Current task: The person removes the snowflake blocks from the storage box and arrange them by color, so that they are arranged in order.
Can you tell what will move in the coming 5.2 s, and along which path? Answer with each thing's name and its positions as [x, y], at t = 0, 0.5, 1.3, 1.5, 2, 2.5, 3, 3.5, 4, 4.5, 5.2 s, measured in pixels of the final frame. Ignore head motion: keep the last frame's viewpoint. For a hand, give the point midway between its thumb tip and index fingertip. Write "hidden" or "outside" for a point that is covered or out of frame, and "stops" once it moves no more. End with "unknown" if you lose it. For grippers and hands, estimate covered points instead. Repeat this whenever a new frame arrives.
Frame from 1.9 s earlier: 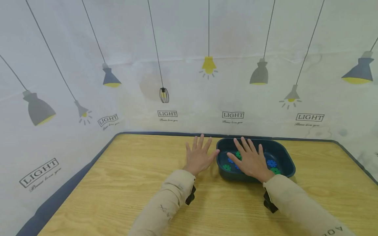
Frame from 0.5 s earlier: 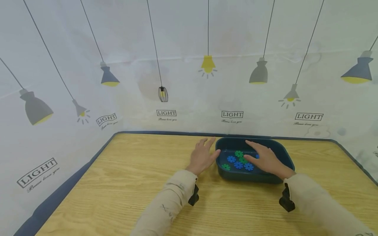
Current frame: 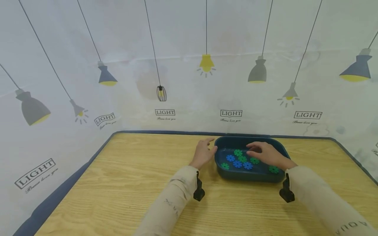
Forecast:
blue snowflake block: [248, 166] [248, 166] [248, 166] [246, 166] [246, 166] [246, 165] [246, 165] [248, 162] [244, 161] [237, 172] [224, 195]
right hand: [244, 148] [245, 149] [244, 158] [244, 161] [244, 163] [244, 164] [244, 163] [245, 157] [243, 156] [235, 166] [222, 187]

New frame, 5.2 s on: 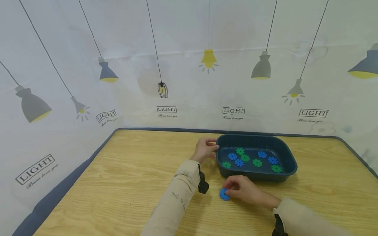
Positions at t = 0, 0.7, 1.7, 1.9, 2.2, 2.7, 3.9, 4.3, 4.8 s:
right hand: [224, 186] [219, 184] [223, 183] [227, 180] [230, 170] [233, 156] [235, 159] stops

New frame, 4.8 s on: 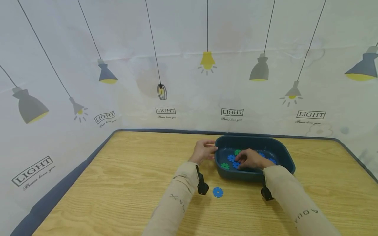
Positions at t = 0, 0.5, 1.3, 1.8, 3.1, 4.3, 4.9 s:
blue snowflake block: [236, 165] [236, 165] [238, 162] [241, 161] [234, 195] [230, 192] [230, 193]
right hand: [235, 163] [234, 164] [236, 159] [239, 157] [232, 186] stops

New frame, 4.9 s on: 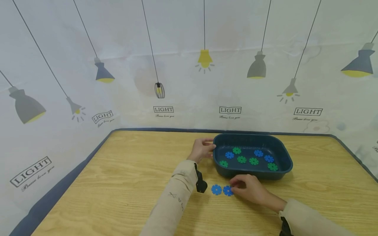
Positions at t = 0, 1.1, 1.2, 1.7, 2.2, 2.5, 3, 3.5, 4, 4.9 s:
blue snowflake block: [269, 159] [269, 159] [269, 159] [269, 159] [269, 159] [268, 160] [264, 160] [258, 160] [257, 161] [256, 162]
right hand: [229, 183] [250, 151] [253, 149] [255, 147] [257, 149] [257, 151] [256, 154] [255, 158] [254, 159] [254, 161]

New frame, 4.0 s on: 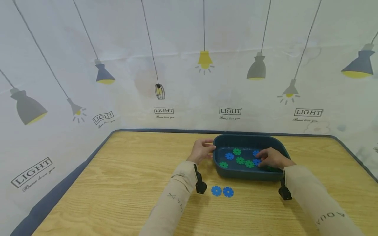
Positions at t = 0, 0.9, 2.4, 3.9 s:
blue snowflake block: [257, 162] [256, 163] [251, 159] [243, 194]
right hand: [254, 160] [254, 162] [249, 154] [240, 186]

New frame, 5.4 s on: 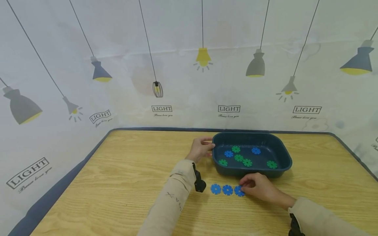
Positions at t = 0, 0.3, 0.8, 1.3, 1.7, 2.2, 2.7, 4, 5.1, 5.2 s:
blue snowflake block: [256, 151] [256, 151] [256, 151] [256, 151] [256, 151] [255, 151] [254, 152] [253, 153] [259, 154] [260, 158]
right hand: [237, 185] [239, 184] [251, 162] [256, 144] [253, 143] [252, 147] [250, 150] [250, 152] [257, 149] [257, 152]

